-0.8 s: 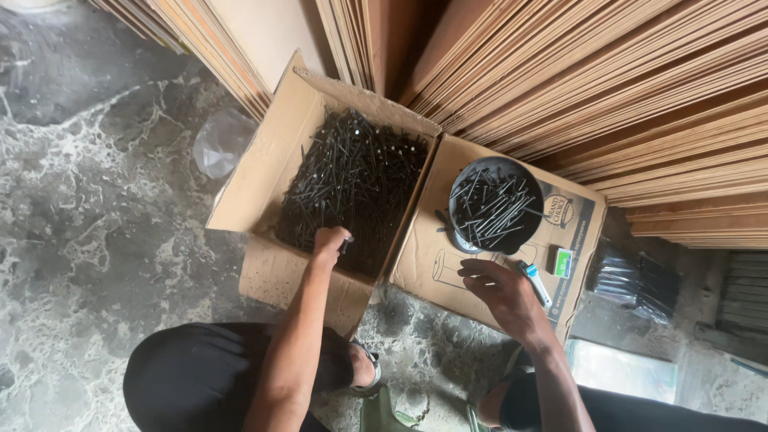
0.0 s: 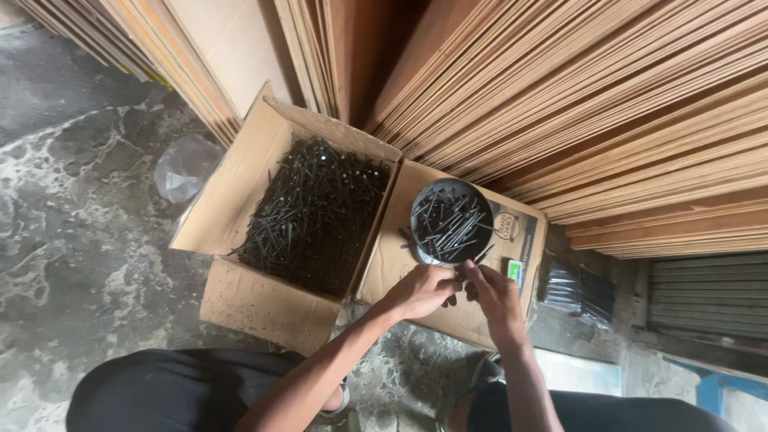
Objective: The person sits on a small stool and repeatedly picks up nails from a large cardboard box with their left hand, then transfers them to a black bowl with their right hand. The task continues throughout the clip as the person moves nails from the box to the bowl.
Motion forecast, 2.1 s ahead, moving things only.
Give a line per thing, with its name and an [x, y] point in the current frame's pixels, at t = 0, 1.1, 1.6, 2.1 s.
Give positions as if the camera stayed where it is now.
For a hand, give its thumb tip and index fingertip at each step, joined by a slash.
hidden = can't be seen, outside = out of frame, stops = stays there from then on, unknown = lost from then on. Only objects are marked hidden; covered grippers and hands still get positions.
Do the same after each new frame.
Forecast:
small bunch of dark nails: hidden hidden [295, 243] [405, 221]
left hand: [465, 284]/[458, 295] [297, 255]/[296, 245] [304, 253]/[303, 254] [403, 224]/[409, 221]
right hand: [469, 258]/[460, 277] [462, 284]/[439, 256] [436, 283]/[430, 267] [448, 270]/[431, 268]

